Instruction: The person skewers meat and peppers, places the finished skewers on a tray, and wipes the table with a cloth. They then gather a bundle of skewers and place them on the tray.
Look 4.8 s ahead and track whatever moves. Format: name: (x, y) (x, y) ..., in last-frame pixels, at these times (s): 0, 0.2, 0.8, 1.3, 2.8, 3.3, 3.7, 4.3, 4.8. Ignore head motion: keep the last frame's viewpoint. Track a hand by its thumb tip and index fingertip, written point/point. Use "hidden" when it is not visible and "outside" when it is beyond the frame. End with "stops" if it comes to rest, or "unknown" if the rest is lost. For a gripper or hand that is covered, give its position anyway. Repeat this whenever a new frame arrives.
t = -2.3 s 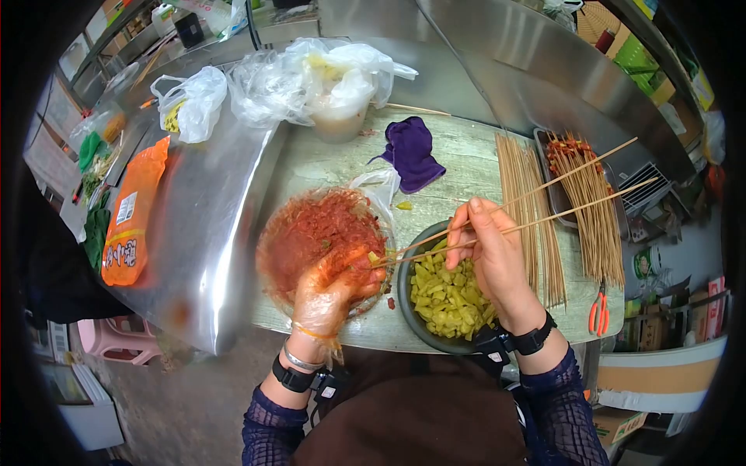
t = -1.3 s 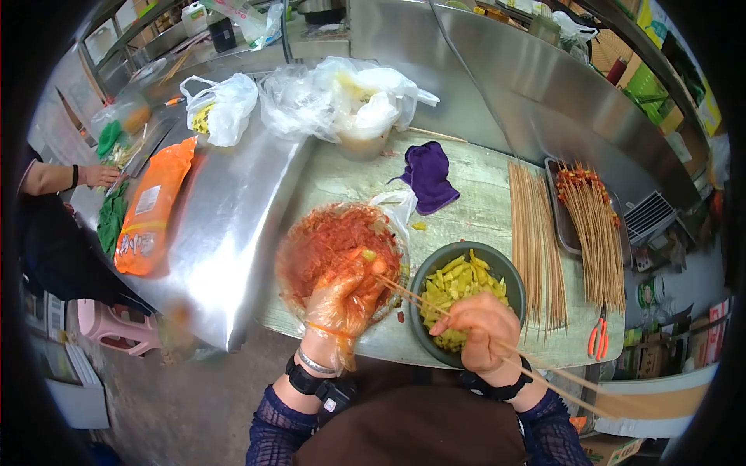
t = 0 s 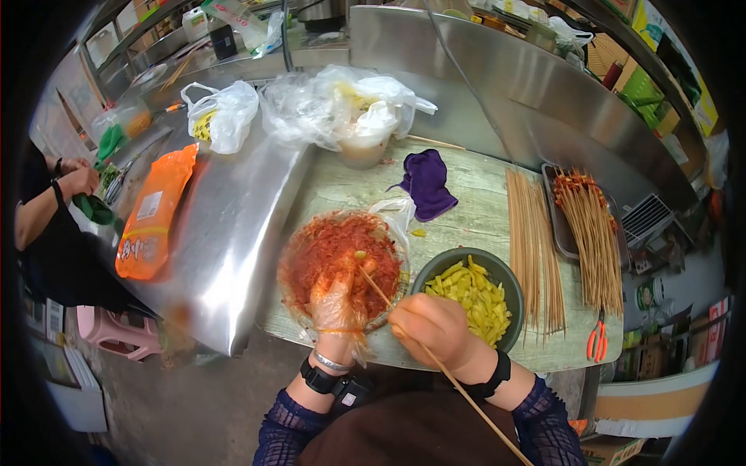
pair of bamboo skewers: (441, 365) (440, 371) (612, 252) (597, 239) hidden hidden hidden hidden hidden
pair of bamboo skewers: hidden hidden hidden hidden (623, 269) (591, 294) (577, 309) (569, 316) (569, 319)
left hand: (342, 265)/(348, 254) (354, 267)/(360, 255) (317, 251)/(310, 231) (320, 248)/(309, 233) (326, 257)/(319, 239) (300, 261)/(293, 248) (327, 295)/(318, 292) (372, 299)/(375, 290) (344, 286)/(345, 277)
right hand: (391, 329)/(391, 318) (382, 308)/(381, 298) (623, 272)/(616, 258) (625, 238)/(618, 231) (635, 257)/(622, 260) (599, 281)/(586, 281) (587, 291)/(566, 295) (578, 300)/(557, 307) (575, 303)/(554, 311)

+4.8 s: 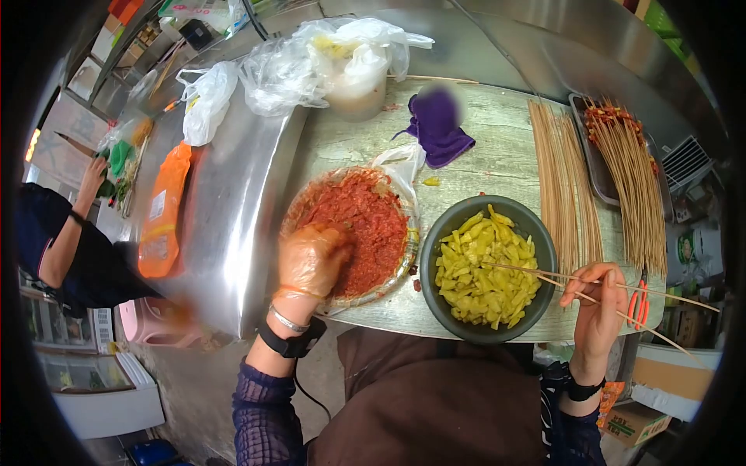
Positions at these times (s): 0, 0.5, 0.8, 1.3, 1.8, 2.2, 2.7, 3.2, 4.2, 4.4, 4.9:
pair of bamboo skewers: (606, 292) (608, 296) (606, 295) (606, 295) (617, 304) (615, 297) (616, 283) (632, 283) (623, 278) (601, 294) (555, 358)
left hand: (345, 253)/(345, 243) (367, 253)/(362, 244) (336, 242)/(343, 230) (336, 231)/(337, 216) (346, 229)/(343, 209) (356, 235)/(351, 218) (363, 239)/(361, 225) (365, 241)/(362, 224) (368, 242)/(370, 229) (355, 231)/(378, 224) (393, 271)/(397, 250)
right hand: (615, 272)/(588, 280) (617, 274)/(590, 282) (613, 271)/(587, 279) (611, 271)/(585, 279) (607, 276)/(578, 277) (584, 258)/(566, 261) (569, 237)/(554, 245) (586, 252)/(562, 266) (580, 249)/(553, 263) (570, 260)/(532, 274) (450, 304)/(449, 297)

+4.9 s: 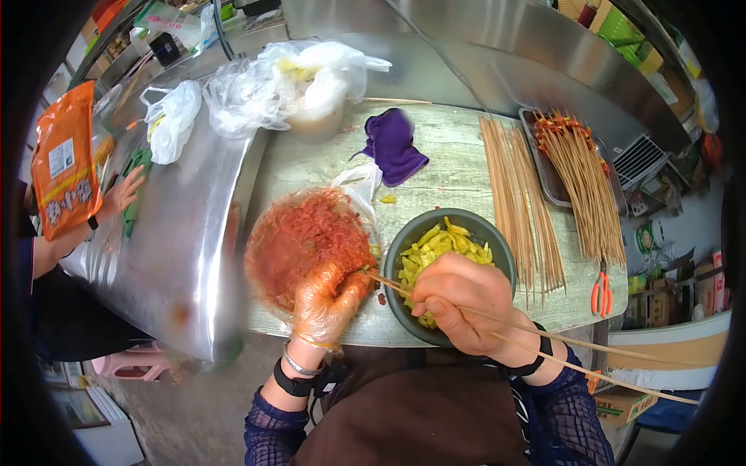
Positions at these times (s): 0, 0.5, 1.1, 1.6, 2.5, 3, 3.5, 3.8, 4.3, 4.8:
pair of bamboo skewers: (527, 339) (496, 223) (510, 216) (507, 223) (511, 268) (496, 315) (454, 359) (437, 362) (458, 357) (515, 233)
left hand: (360, 284)/(362, 264) (354, 279)/(363, 260) (354, 271)/(363, 254) (351, 268)/(356, 254) (336, 262)/(343, 248) (327, 264)/(338, 246) (328, 250)/(331, 236) (326, 247)/(327, 233) (331, 253)/(329, 236) (295, 248)/(279, 225)
right hand: (422, 303)/(419, 298) (471, 202)/(449, 223) (463, 205)/(446, 230) (461, 211)/(441, 235) (475, 244)/(451, 261) (450, 287)/(430, 291) (392, 319)/(389, 307) (375, 310)/(371, 300) (363, 285)/(362, 274) (559, 251)/(540, 242)

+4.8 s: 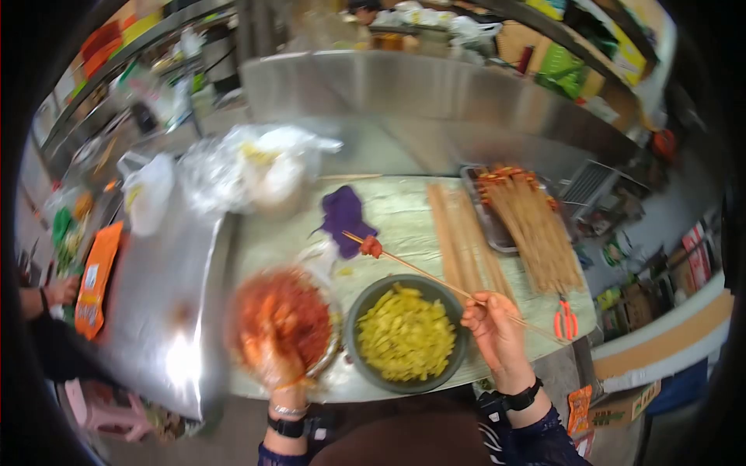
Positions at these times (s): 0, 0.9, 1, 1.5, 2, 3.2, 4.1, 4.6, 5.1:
pair of bamboo skewers: (455, 289) (524, 224) hidden hidden hidden hidden hidden hidden hidden
pair of bamboo skewers: hidden hidden hidden (486, 259) (540, 245) (484, 307) (479, 312) (485, 312) (490, 326)
left hand: (267, 319)/(251, 300) (270, 326)/(251, 311) (268, 326)/(254, 309) (274, 325)/(262, 307) (255, 325)/(249, 307) (293, 336)/(284, 337) (232, 319)/(241, 297) (257, 317)/(254, 313) (274, 320)/(277, 307)
right hand: (496, 297)/(477, 293) (526, 209)/(516, 210) (492, 239)/(487, 242) (484, 258)/(487, 262) (544, 236)/(532, 241) (512, 290)/(500, 290) (463, 321)/(455, 321) (457, 330)/(450, 328) (450, 344)/(444, 346)

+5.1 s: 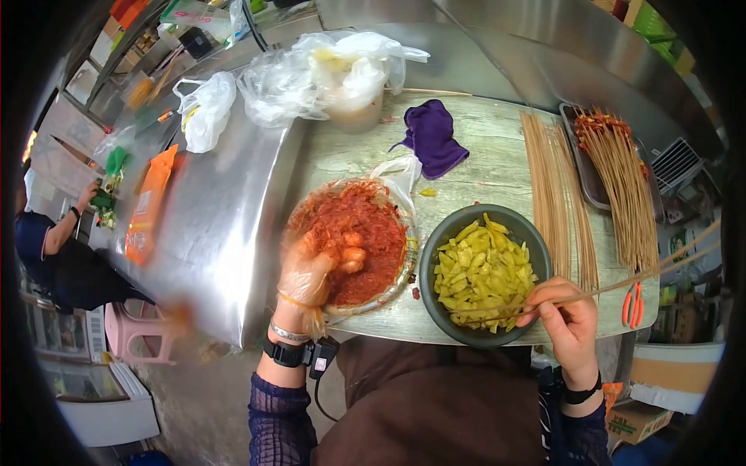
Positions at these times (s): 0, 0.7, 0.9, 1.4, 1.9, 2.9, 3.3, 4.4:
pair of bamboo skewers: (589, 292) (627, 303) (623, 308) (618, 332) (601, 323) (562, 343) (551, 269) (546, 217)
left hand: (339, 241)/(345, 226) (346, 246)/(346, 226) (362, 243)/(356, 221) (365, 254)/(358, 234) (362, 252)/(386, 243) (415, 291)/(413, 254) (407, 287)/(416, 263) (376, 265)/(401, 257)
right hand: (541, 303)/(533, 303) (615, 282)/(597, 292) (602, 284)/(580, 294) (580, 310)/(560, 319) (605, 304)/(566, 313) (551, 332)/(513, 319) (570, 243)/(542, 260) (498, 208)/(486, 232)

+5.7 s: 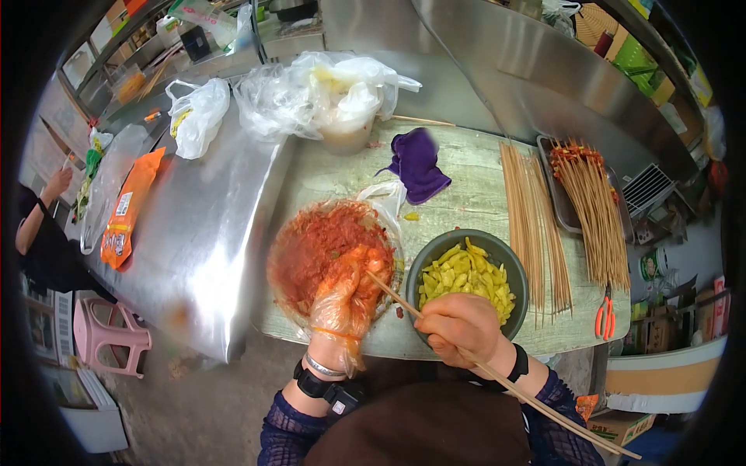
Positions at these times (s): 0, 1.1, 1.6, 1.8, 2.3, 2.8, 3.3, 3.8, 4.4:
pair of bamboo skewers: (490, 370) (617, 223) hidden hidden hidden hidden hidden hidden hidden
pair of bamboo skewers: hidden hidden hidden hidden (547, 237) (574, 215) (571, 278) (562, 294) (573, 297)
left hand: (351, 270)/(359, 252) (308, 252)/(305, 225) (318, 244)/(306, 226) (319, 243)/(307, 226) (322, 262)/(313, 235) (323, 263)/(313, 238) (314, 270)/(315, 257) (352, 301)/(346, 294) (328, 278)/(328, 270)
right hand: (418, 338)/(421, 326) (639, 245)/(629, 229) (602, 224)/(593, 217) (579, 259)/(577, 251) (533, 239)/(543, 243) (571, 235)/(567, 239) (557, 284)/(552, 279) (523, 308)/(518, 307) (531, 307)/(526, 305)

